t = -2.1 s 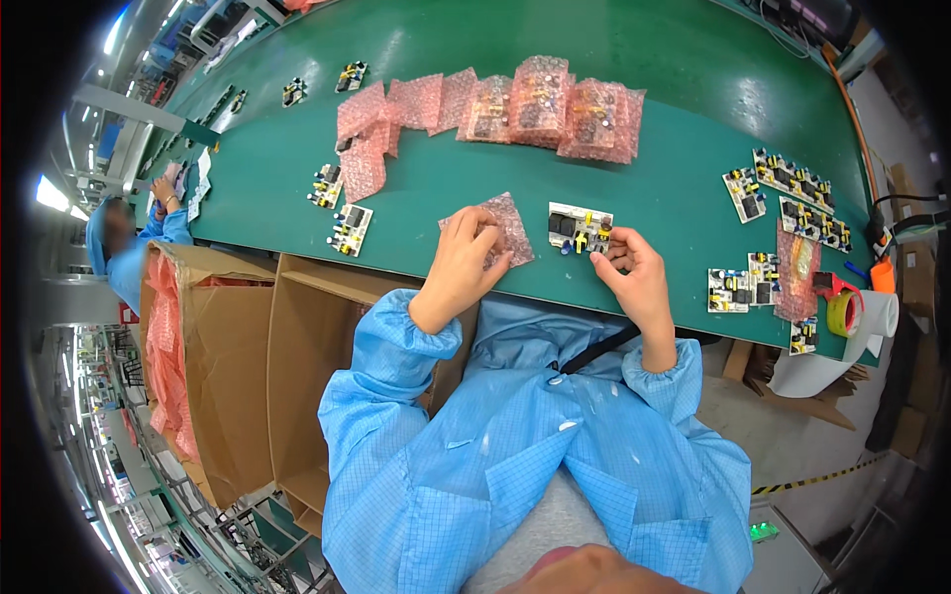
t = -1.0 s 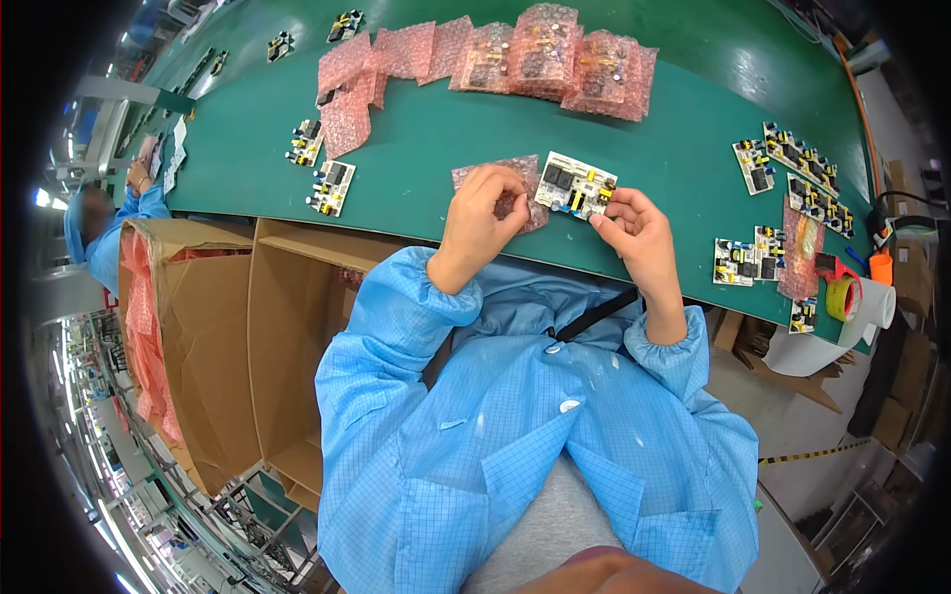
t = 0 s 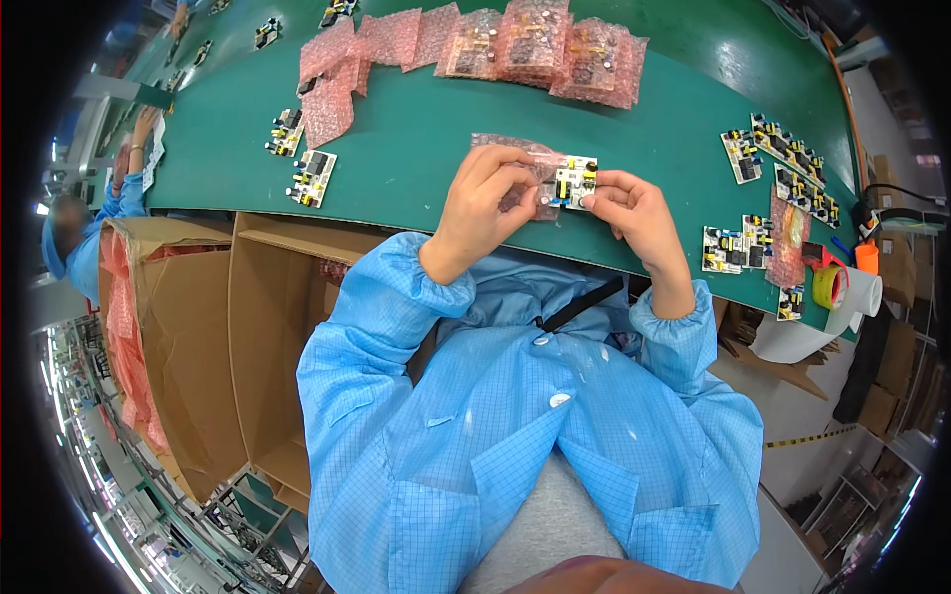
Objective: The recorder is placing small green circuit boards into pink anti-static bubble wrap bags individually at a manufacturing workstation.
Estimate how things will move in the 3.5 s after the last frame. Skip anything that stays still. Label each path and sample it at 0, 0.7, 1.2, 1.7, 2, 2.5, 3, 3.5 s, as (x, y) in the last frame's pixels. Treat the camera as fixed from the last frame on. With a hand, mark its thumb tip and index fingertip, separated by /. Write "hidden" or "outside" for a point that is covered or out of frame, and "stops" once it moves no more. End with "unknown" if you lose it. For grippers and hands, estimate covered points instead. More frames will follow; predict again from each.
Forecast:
small circuit board: (562, 181) (564, 172) (560, 173) (554, 172) (558, 166) (555, 168) (540, 174) (529, 167)
pink bubble wrap bag: (516, 174) (538, 162) (542, 161) (541, 163) (539, 154) (537, 163) (535, 170) (526, 166)
left hand: (529, 190)/(530, 181) (556, 190)/(557, 182) (549, 178)/(551, 171) (556, 182)/(559, 176) (555, 189)/(557, 180) (553, 193)/(557, 185) (542, 165)/(533, 123) (514, 145)/(512, 125)
right hand: (584, 203)/(584, 185) (583, 195)/(592, 162) (581, 194)/(588, 167) (573, 196)/(580, 173) (577, 190)/(582, 172) (568, 202)/(577, 178) (567, 206)/(571, 175) (567, 189)/(565, 164)

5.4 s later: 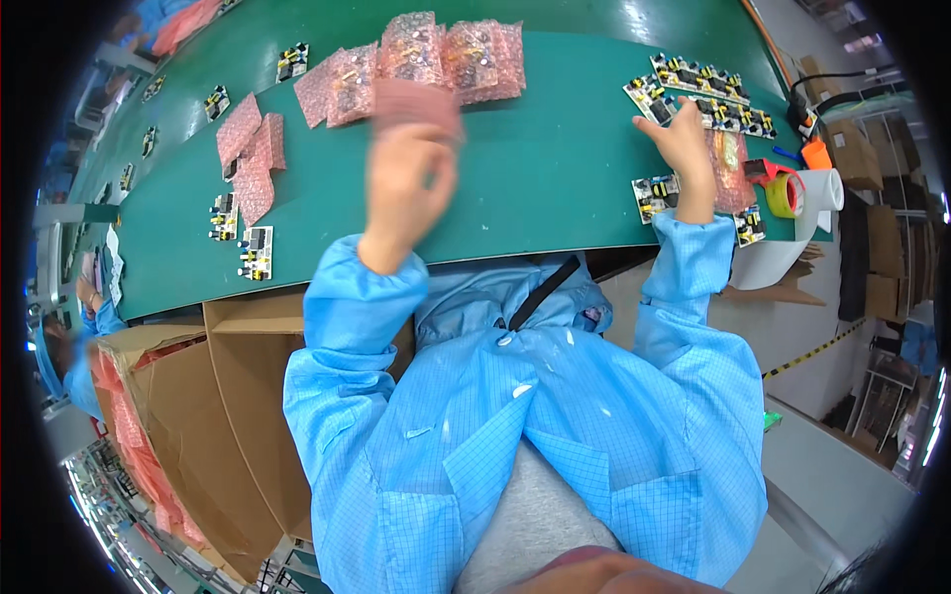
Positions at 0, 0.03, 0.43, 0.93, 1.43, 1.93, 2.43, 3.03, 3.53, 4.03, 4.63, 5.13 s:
small circuit board: (651, 99) (650, 99) (550, 153) (541, 195) (541, 174) (534, 200) (543, 197) (484, 180) (480, 196) (492, 183) (488, 193) (480, 189)
pink bubble wrap bag: (416, 113) (455, 125) (447, 184) (454, 202) (463, 159) (425, 186) (413, 195) (416, 195) (424, 195) (448, 177) (462, 192) (470, 183)
left hand: (448, 157)/(440, 154) (462, 174)/(455, 166) (470, 226)/(473, 186) (473, 178)/(472, 163) (470, 172)/(478, 152) (424, 216)/(426, 190) (442, 203)/(438, 190) (434, 197)/(430, 191) (441, 200)/(436, 194) (464, 200)/(462, 191) (472, 193)/(472, 186) (490, 199)/(491, 192)
right hand: (636, 116)/(678, 92) (632, 115)/(674, 91) (559, 171)/(582, 115) (525, 180)/(555, 160) (559, 160)/(560, 149) (556, 210)/(556, 174) (564, 215)/(568, 182) (507, 201)/(517, 168) (503, 211)/(509, 177) (512, 200)/(518, 171) (514, 210)/(517, 176) (502, 206)/(511, 164)

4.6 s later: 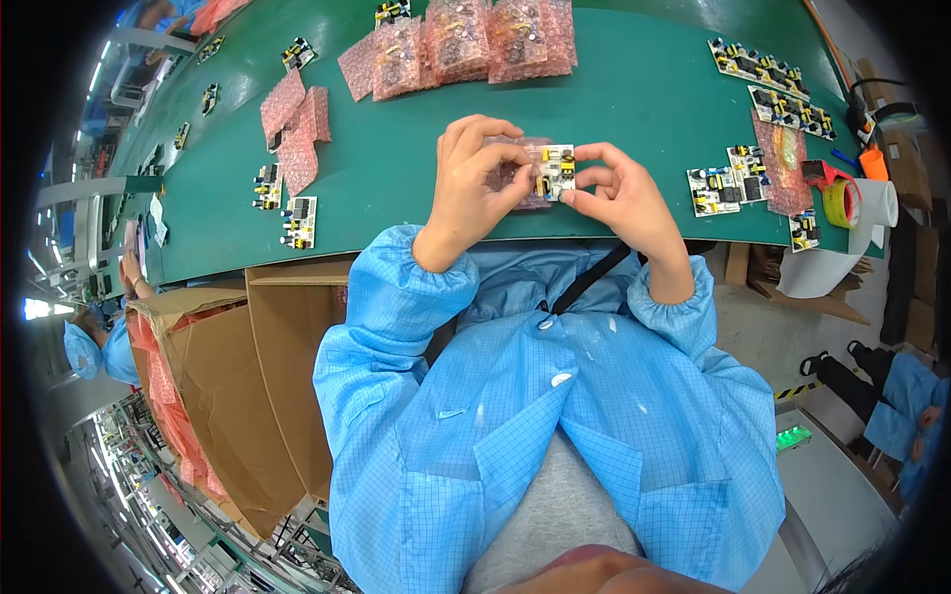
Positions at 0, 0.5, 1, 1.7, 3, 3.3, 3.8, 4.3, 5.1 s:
small circuit board: (541, 172) (533, 167) (524, 154) (388, 55) (404, 49) stops
pink bubble wrap bag: (513, 169) (521, 161) (520, 153) (386, 55) (404, 49) stops
small circuit board: (392, 12) (392, 12) (392, 12) (392, 12) outside (455, 87) (565, 145) (565, 165) (579, 168)
pink bubble wrap bag: (297, 163) (297, 163) (297, 163) (297, 163) (297, 163) (297, 163) (344, 124) (472, 167) (460, 189)
left hand: (523, 172)/(523, 164) (541, 179)/(542, 172) (507, 144)/(485, 101) (383, 59)/(366, 57) (348, 70)/(351, 66) (333, 107)/(299, 103) (368, 152)/(361, 149) (490, 190)/(489, 165) (492, 188)/(488, 179)
right hand: (566, 192)/(571, 157) (554, 187)/(565, 144) (559, 182)/(566, 133) (579, 130)/(581, 97) outside (491, 103)/(498, 36) (548, 172)/(577, 120) (572, 135)/(576, 133) (609, 184)/(609, 143)

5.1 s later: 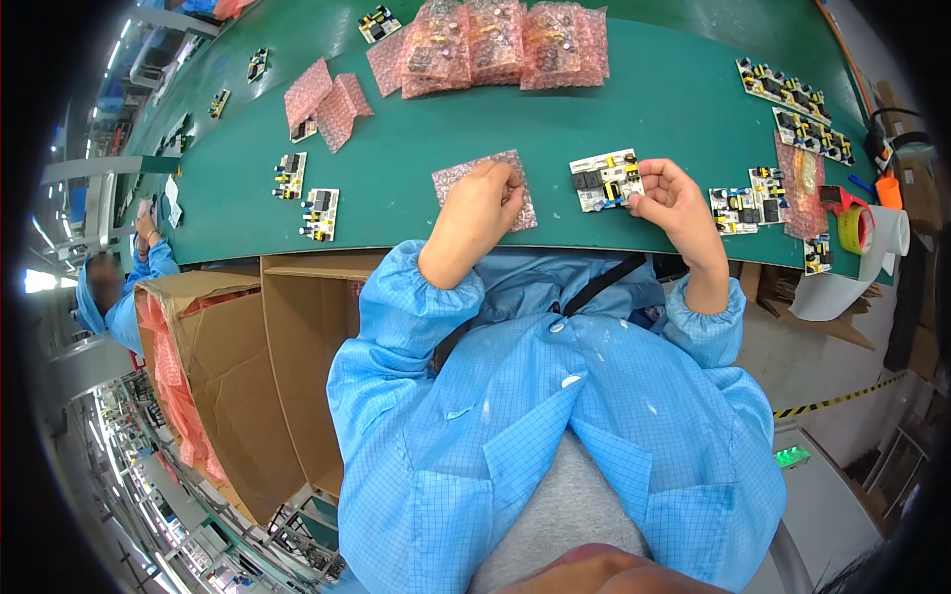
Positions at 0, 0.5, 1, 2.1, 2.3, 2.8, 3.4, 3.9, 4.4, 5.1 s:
small circuit board: (606, 181) (578, 173) (548, 189) (551, 136) (531, 135) (523, 142) (547, 123) (530, 136) (523, 128) (554, 130)
pink bubble wrap bag: (484, 193) (483, 196) (483, 190) (513, 154) (497, 148) (490, 160) (523, 134) (522, 139) (521, 125) (526, 122)
left hand: (516, 194)/(513, 185) (512, 197)/(507, 190) (506, 186)/(501, 185) (519, 160)/(521, 151) (504, 148)/(502, 138) (490, 151)/(492, 140) (517, 137)/(522, 131) (524, 138)/(530, 130) (535, 133)/(537, 122) (544, 117)/(539, 109)
right hand: (632, 198)/(634, 157) (604, 194)/(600, 160) (570, 207)/(573, 168) (573, 147)/(571, 123) (550, 143)/(546, 115) (542, 154)/(537, 125) (561, 127)/(562, 110) (550, 145)/(558, 117) (543, 139)/(565, 123) (547, 134)/(539, 120)

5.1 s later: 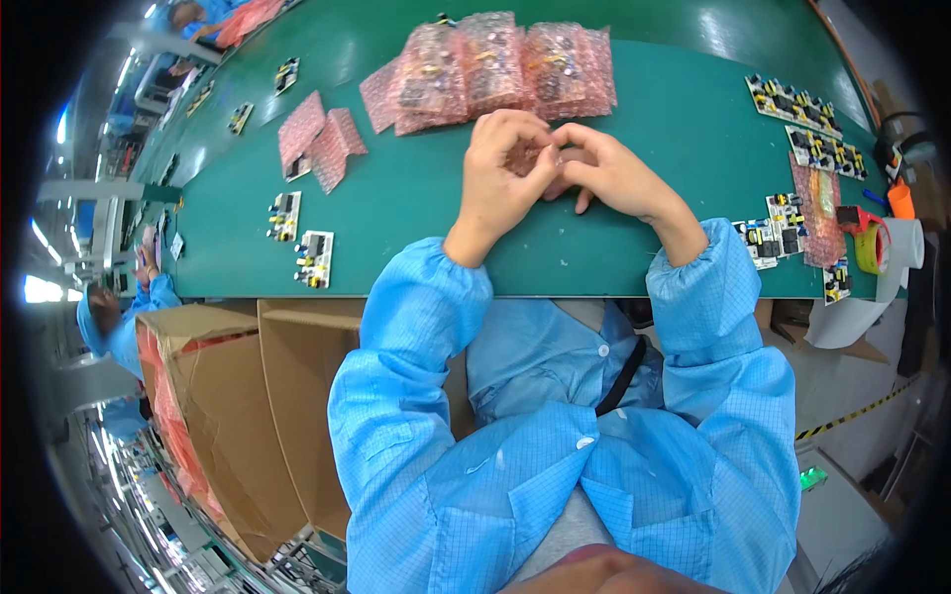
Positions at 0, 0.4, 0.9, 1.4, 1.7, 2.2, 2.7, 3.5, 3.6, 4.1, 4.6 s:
small circuit board: (564, 167) (584, 168) (661, 75) (644, 73) (636, 64) stops
pink bubble wrap bag: (532, 160) (581, 168) (660, 75) (644, 73) (637, 66) stops
small circuit board: (452, 23) (452, 23) (452, 23) (452, 23) (452, 23) (452, 23) (452, 23) (500, 3) outside (558, 146) (563, 181)
pink bubble wrap bag: (379, 97) (379, 97) (379, 97) (383, 90) (392, 75) (388, 80) (369, 79) (369, 82) (363, 80) (485, 234) (474, 216)
left hand: (552, 153)/(545, 145) (427, 108)/(420, 100) (394, 115)/(387, 113) (404, 119)/(401, 94) (411, 102)/(419, 74) (407, 95)/(415, 88) (371, 88)/(373, 78) (372, 90)/(357, 84) (362, 98)/(346, 91) (490, 281)/(501, 243) (497, 246)/(490, 220)
right hand: (555, 172)/(546, 157) (616, 160)/(624, 159) (685, 67)/(685, 63) (641, 65)/(644, 46) (646, 45)/(639, 17) (459, 106)/(422, 72) (448, 118)/(418, 82) (506, 12)/(519, 9) outside (538, 136)/(535, 115) (573, 164)/(565, 147)

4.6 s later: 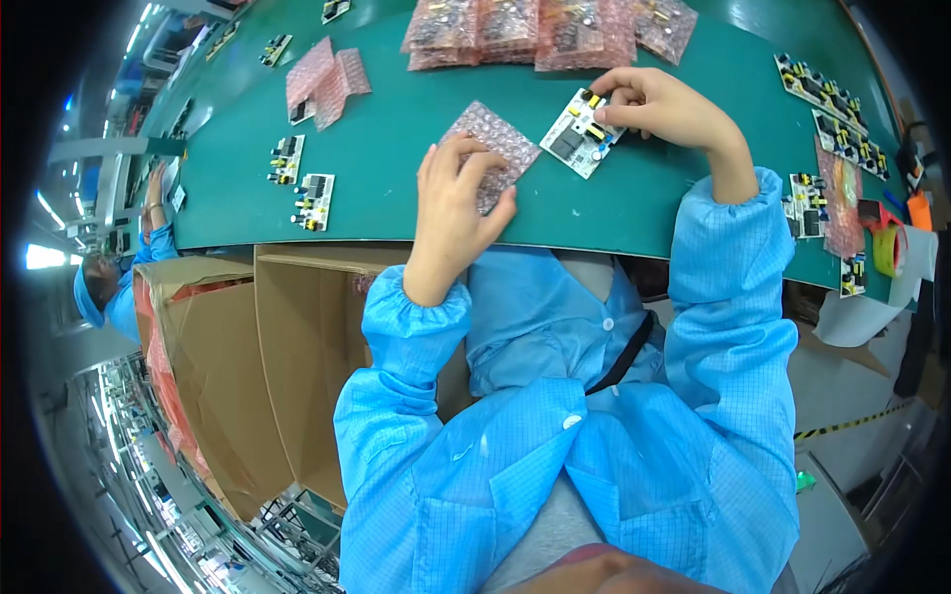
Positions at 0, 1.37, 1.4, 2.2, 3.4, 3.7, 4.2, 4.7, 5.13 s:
small circuit board: (584, 132) (557, 120) (555, 121) (547, 131) (541, 114) (537, 108) (524, 120) stops
pink bubble wrap bag: (487, 153) (487, 164) (486, 164) (485, 146) (513, 116) (523, 110) (521, 119) stops
left hand: (510, 191)/(504, 162) (506, 167)/(501, 164) (505, 165)/(500, 163) (506, 158)/(503, 149) (520, 122)/(515, 114) (531, 118)/(526, 108) (531, 112)/(530, 102) (516, 111)/(499, 76) (484, 102)/(489, 81)
right hand: (598, 112)/(589, 96) (589, 119)/(570, 77) (588, 119)/(567, 76) (574, 136)/(554, 96) (565, 124)/(552, 83) (565, 112)/(565, 72) (556, 131)/(549, 90) (557, 128)/(544, 83) (558, 133)/(540, 83)

